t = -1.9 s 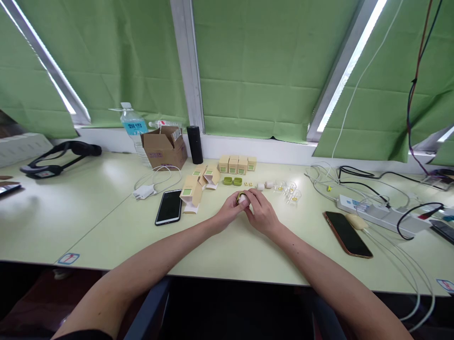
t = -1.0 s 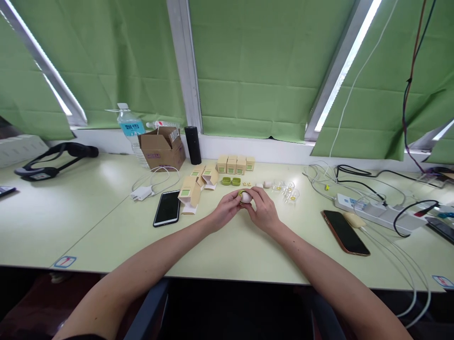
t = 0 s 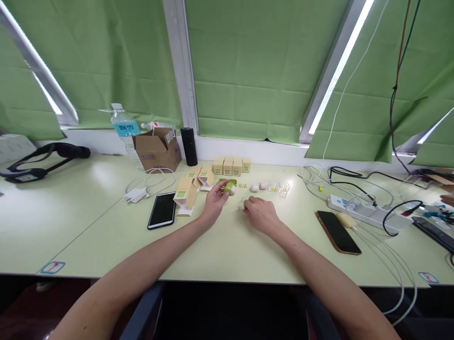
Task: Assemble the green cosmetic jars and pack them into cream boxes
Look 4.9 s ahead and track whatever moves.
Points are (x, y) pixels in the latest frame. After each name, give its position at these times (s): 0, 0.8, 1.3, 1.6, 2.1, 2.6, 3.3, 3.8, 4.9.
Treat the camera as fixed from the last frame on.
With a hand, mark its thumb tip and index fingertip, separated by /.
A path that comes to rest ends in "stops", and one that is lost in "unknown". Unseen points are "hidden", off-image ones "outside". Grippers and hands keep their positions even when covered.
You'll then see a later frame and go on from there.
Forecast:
green jar lid: (230, 188) (231, 191) (234, 193) (235, 195) (236, 196) (238, 197) (238, 197) (240, 199) (242, 198)
left hand: (231, 192)/(229, 182) (234, 196)/(231, 185) (237, 199)/(234, 188) (237, 200)/(236, 190) (237, 200)/(236, 190) (239, 203)/(232, 189) (238, 199)/(235, 195) (237, 202)/(237, 198) (197, 196)/(199, 182)
right hand: (247, 209)/(247, 211) (240, 212)/(240, 203) (240, 208)/(240, 200) (240, 207)/(241, 200) (240, 206)/(241, 199) (239, 204)/(243, 200) (240, 202)/(241, 193) (240, 205)/(243, 198) (247, 204)/(246, 192)

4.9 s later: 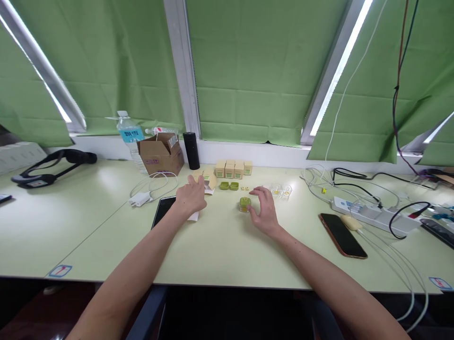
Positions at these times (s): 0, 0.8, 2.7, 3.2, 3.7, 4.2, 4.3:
small cream box: (193, 203) (244, 197) stops
left hand: (200, 199)/(201, 185) (234, 199)/(239, 189) unknown

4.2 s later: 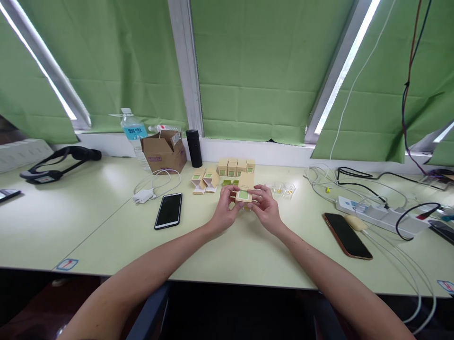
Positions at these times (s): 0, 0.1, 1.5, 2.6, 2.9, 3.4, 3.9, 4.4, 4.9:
green jar lid: hidden hidden (248, 200) (250, 200) (250, 200) (259, 189) (251, 194) (252, 195) (247, 200)
clear outer jar: hidden hidden (248, 207) (249, 206) (250, 207) (254, 192) (245, 197) (247, 199) (245, 203)
small cream box: (244, 195) (243, 194) hidden (235, 201) (236, 201) (240, 204) (244, 210) stops
right hand: (248, 205)/(248, 194) (248, 205)/(248, 194) (251, 207)/(251, 192) (253, 208)/(252, 191) (252, 211)/(250, 192) (256, 196)/(260, 185) (249, 203)/(256, 190) (252, 203)/(251, 193) (250, 207)/(246, 200)

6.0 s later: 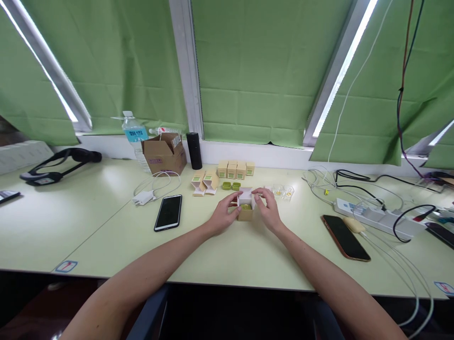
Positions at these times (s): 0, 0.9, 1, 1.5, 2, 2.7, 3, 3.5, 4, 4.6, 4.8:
small cream box: (245, 212) (246, 211) (245, 211) (245, 211) (245, 212) (245, 212) (245, 211) (243, 209) (244, 204) stops
left hand: (242, 207)/(244, 193) (244, 206)/(241, 194) (243, 206)/(242, 195) (244, 206)/(242, 202) (243, 208)/(242, 206) (241, 209)/(241, 210) (237, 210)/(241, 211) (231, 207)/(236, 203) (235, 208)/(238, 205) (228, 204)/(232, 200) (229, 204)/(233, 201)
right hand: (255, 197)/(251, 195) (248, 203)/(249, 196) (248, 203)/(248, 196) (251, 206)/(250, 202) (249, 207)/(249, 205) (251, 204)/(250, 211) (250, 205)/(250, 213) (253, 200)/(253, 203) (244, 212)/(247, 194) (247, 208)/(251, 192) (247, 207)/(251, 190)

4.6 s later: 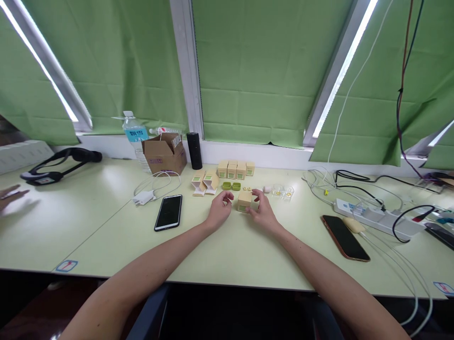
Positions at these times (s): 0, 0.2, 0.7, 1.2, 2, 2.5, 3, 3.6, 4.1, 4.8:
small cream box: (244, 202) (244, 201) (252, 181) (252, 174) stops
green jar lid: (226, 186) (226, 186) (226, 186) (226, 186) (226, 186) (226, 186) (227, 185) (229, 199) (230, 197) (234, 196)
small gold ring handle: (245, 189) (245, 189) (245, 189) (245, 189) (245, 189) (245, 189) (245, 189) (245, 189) (243, 189) (249, 200)
left hand: (228, 204)/(232, 200) (229, 204)/(233, 201) (229, 205)/(233, 201) (229, 205)/(233, 201) (229, 206)/(233, 202) (222, 194)/(225, 186) (225, 190)/(226, 179) (229, 204)/(234, 196) (230, 205)/(232, 193) (235, 200)/(237, 189)
right hand: (247, 208)/(251, 192) (247, 207)/(251, 191) (254, 183)/(260, 171) (258, 176)/(259, 169) (257, 179)/(253, 178) (249, 211)/(247, 209) (246, 217)/(244, 215) (251, 203)/(248, 202) (246, 188)/(242, 188) (250, 195)/(251, 198)

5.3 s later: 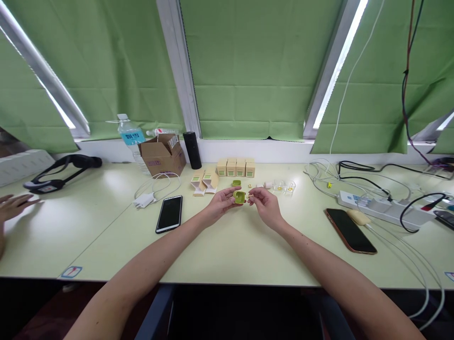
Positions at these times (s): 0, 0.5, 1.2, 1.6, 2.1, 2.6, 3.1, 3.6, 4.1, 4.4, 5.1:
left hand: (237, 199)/(241, 188) (238, 200)/(243, 191) (242, 206)/(248, 196) (243, 207)/(248, 198) (242, 206)/(247, 196) (242, 203)/(241, 193) (244, 198)/(240, 200) (243, 197)/(239, 201) (235, 193)/(231, 195) (234, 196)/(232, 190) (242, 204)/(243, 192)
right hand: (250, 196)/(249, 195) (249, 200)/(244, 197) (249, 200)/(244, 204) (248, 201)/(245, 206) (247, 201)/(242, 203) (244, 206)/(243, 192) (247, 204)/(244, 192) (246, 204)/(243, 192) (249, 201)/(247, 189) (249, 200)/(246, 189) (248, 204)/(240, 201)

